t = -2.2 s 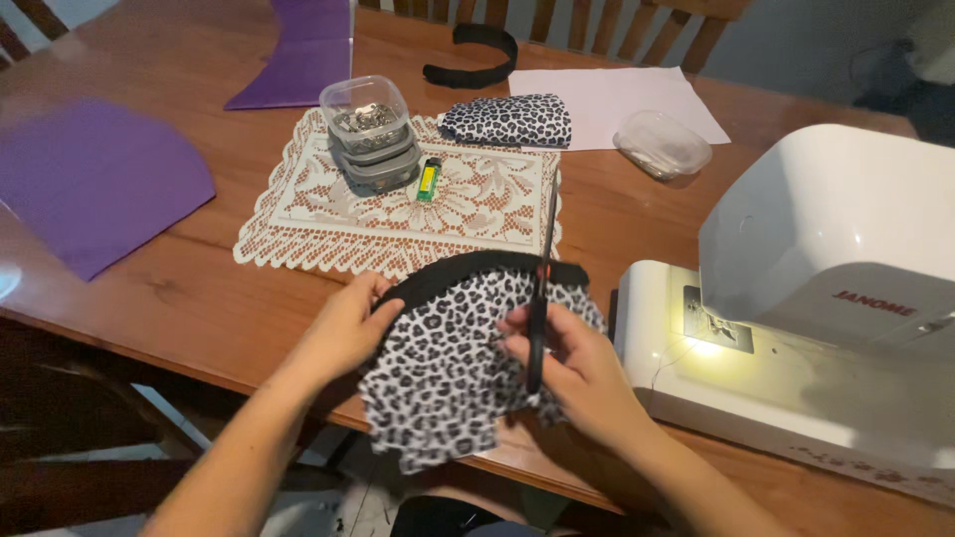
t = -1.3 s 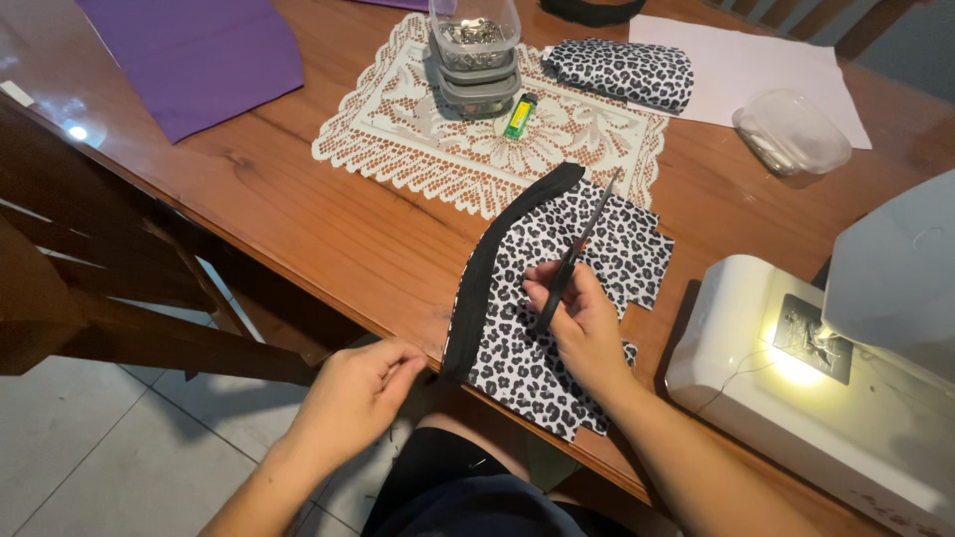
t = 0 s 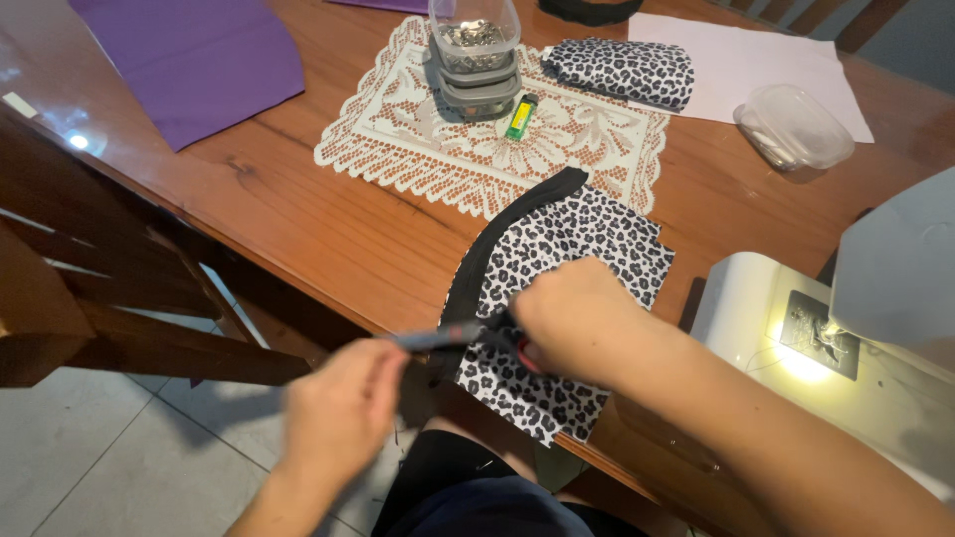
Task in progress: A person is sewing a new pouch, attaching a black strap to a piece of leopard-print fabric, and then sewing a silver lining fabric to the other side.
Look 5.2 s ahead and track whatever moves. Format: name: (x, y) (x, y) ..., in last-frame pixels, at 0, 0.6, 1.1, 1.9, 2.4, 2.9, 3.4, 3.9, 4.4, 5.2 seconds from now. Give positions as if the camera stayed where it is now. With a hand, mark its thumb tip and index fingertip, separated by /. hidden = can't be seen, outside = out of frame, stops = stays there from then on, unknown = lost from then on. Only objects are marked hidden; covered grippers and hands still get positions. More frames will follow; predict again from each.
leopard-print fabric panel with black edging: (545, 291) (561, 310) (563, 326) (562, 313) (461, 251) (456, 285) (484, 275) stops
black and red scissors: (485, 334) (638, 168) (655, 187) stops
loose black zipper strip: (483, 257) (492, 252) (507, 224) (488, 252) (752, 78) (688, 111) (649, 131) (623, 144) stops
left hand: (385, 358)/(385, 349) (454, 372)/(449, 348) (442, 332)/(439, 327) (407, 308)/(416, 312) (308, 213)/(312, 220) (347, 184)/(343, 196) (523, 279)/(524, 216) (446, 223)/(446, 179) (438, 218)/(418, 178) (424, 205)/(417, 167)
right hand: (535, 335)/(555, 332) (681, 184)/(678, 179) (471, 308)/(456, 276) (471, 342)/(465, 338) outside outside (613, 116)/(617, 73) (502, 282)/(547, 229) (519, 289)/(574, 246) (523, 273)/(576, 237)

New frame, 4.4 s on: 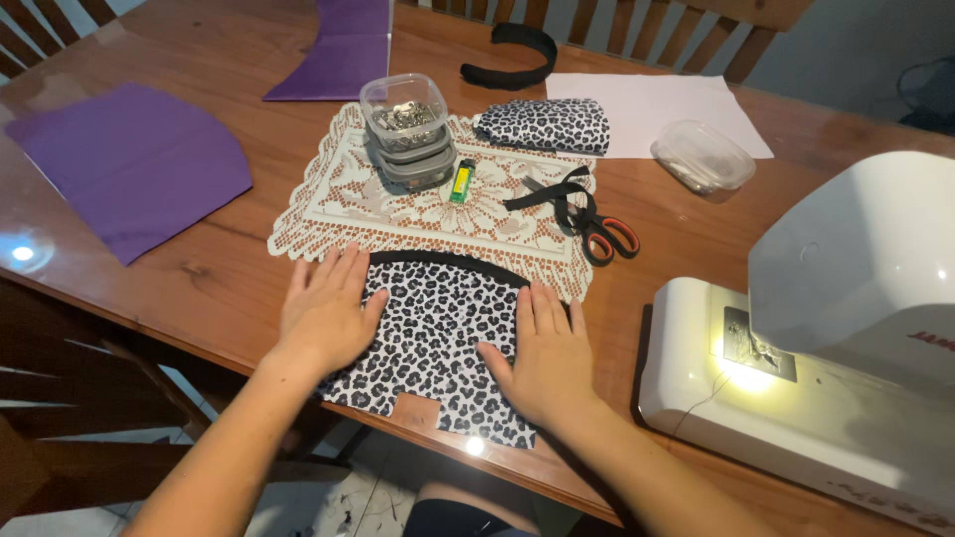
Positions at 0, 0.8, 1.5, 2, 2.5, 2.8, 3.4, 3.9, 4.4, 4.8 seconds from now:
leopard-print fabric panel with black edging: (436, 343) (436, 343) (452, 360) (472, 381) (500, 413) (465, 407) (471, 383) (457, 332) stops
purple and silver lining piece: (131, 164) (131, 164) (131, 164) (131, 164) (131, 164) (131, 164) (129, 149) (130, 144) (132, 145) (151, 163)
left hand: (389, 291)/(367, 255) (375, 281)/(364, 245) (456, 262)/(453, 258) (486, 249)/(453, 287) (474, 233)/(425, 290) (429, 232)/(408, 240) (212, 205)/(218, 185) (190, 199)/(220, 172) (188, 196)/(227, 171) (210, 190)/(221, 180)
right hand: (477, 347)/(524, 296) (479, 330)/(525, 287) (507, 287)/(508, 273) (493, 281)/(491, 298) (514, 289)/(514, 317) (506, 286)/(522, 302) (523, 288)/(525, 295) (529, 298)/(526, 291) (527, 301)/(526, 285) (521, 304)/(525, 284)

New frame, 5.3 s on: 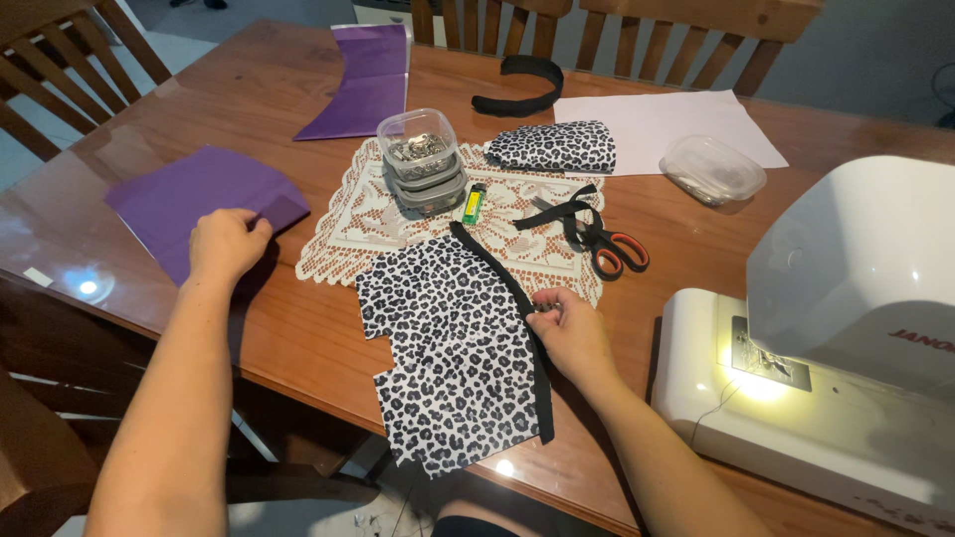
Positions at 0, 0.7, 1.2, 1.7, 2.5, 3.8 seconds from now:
leopard-print fabric panel with black edging: (455, 351) (472, 418) stops
purple and silver lining piece: (201, 197) (294, 249) (375, 311) (384, 319) (389, 317) (396, 318)
left hand: (263, 223)/(258, 222) (366, 267)/(358, 268) (449, 348)/(471, 329) (452, 445)/(462, 416) (462, 432)/(461, 403) (458, 419)/(460, 408)
right hand: (530, 320)/(535, 303) (469, 338)/(470, 318) (485, 311)/(479, 326) (490, 335)/(498, 323) (474, 362)/(480, 348) (479, 359)/(485, 340)

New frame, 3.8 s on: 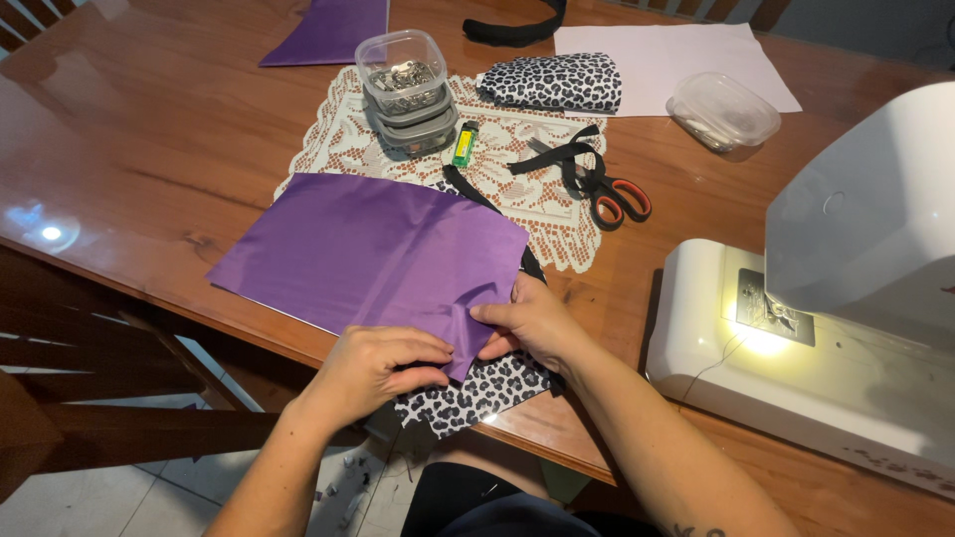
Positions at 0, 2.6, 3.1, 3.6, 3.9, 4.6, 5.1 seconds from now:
purple and silver lining piece: (380, 265) hidden hidden (349, 170) (424, 206) (464, 325) (489, 318)
purple and silver lining piece: hidden (300, 169) (412, 183) stops
right hand: (470, 311)/(477, 292) (384, 206)/(391, 186) (257, 256)/(329, 177) (499, 243)/(493, 199) (536, 302)/(557, 267) (540, 331)/(564, 275) (539, 351)/(571, 300)

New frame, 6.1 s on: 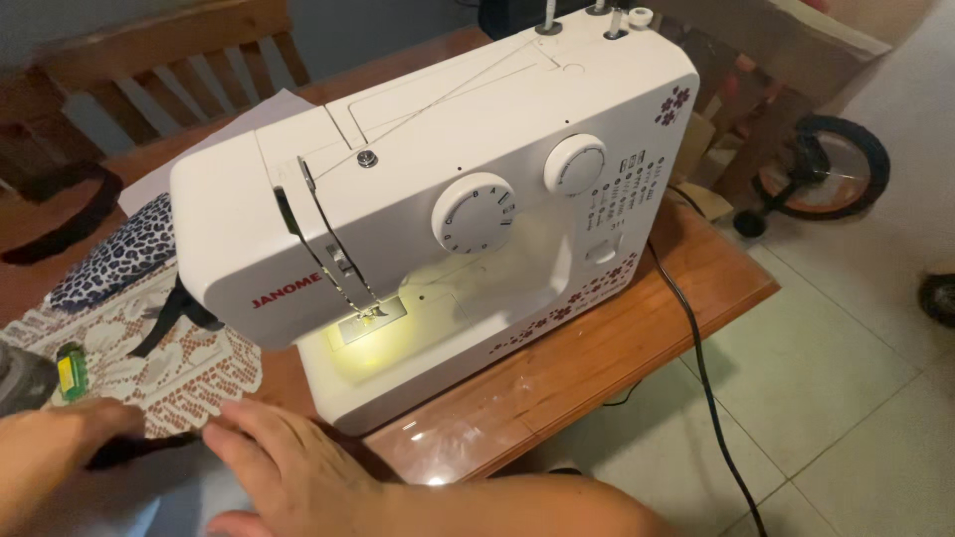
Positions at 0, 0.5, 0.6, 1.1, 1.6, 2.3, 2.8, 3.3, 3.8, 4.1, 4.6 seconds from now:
leopard-print fabric panel with black edging: (149, 445) (309, 475) (323, 473) (340, 468) hidden hidden hidden hidden hidden hidden hidden
purple and silver lining piece: (157, 500) (307, 530) (337, 533) outside (334, 535) (327, 514) (340, 500) (332, 457) (363, 459) (358, 466) (354, 460)
left hand: (177, 466)/(135, 463) (252, 502)/(270, 472) (304, 480)/(339, 457) (331, 463)/(349, 451) (297, 455)/(303, 458) (302, 432)/(314, 430) (305, 405)/(313, 407) (340, 304)/(347, 286) (370, 373)/(364, 335) (371, 360)/(372, 343) (378, 369)/(368, 328)
right hand: (213, 522)/(213, 430) (343, 487)/(333, 468) (363, 491)/(352, 468) (417, 465)/(439, 478) (411, 469)/(402, 465) (415, 459)/(411, 460) (430, 449)/(424, 445) (406, 400)/(397, 375) (413, 405)/(402, 384) (411, 396)/(405, 371) (414, 410)/(407, 390)

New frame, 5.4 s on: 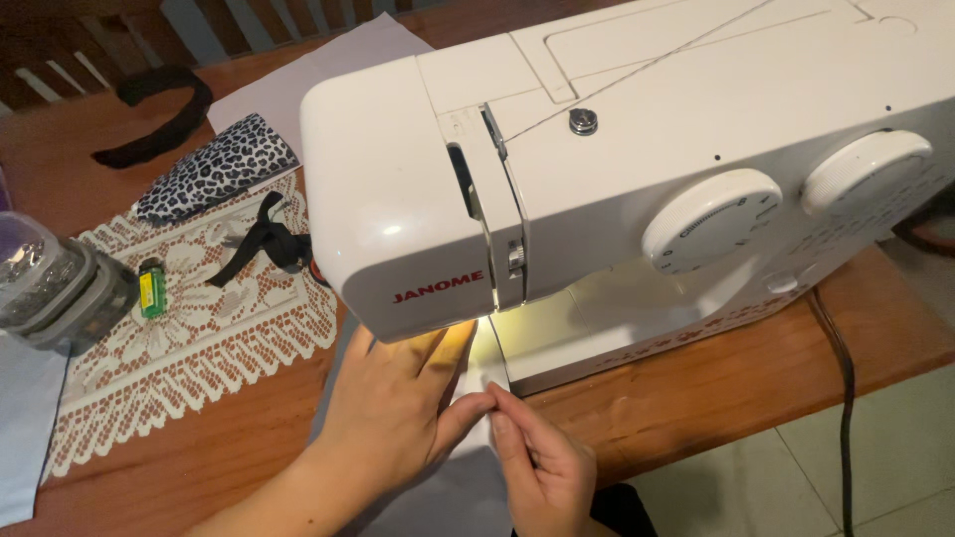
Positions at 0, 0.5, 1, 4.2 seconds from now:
purple and silver lining piece: (448, 485) (456, 432) (466, 425) (385, 399)
left hand: (490, 394)/(471, 319) (509, 416)/(458, 334) (520, 415)/(454, 334) (525, 446)/(461, 335)
right hand: (498, 421)/(496, 389) (497, 425)/(492, 396) (498, 424)/(496, 395) (649, 254)/(618, 227)

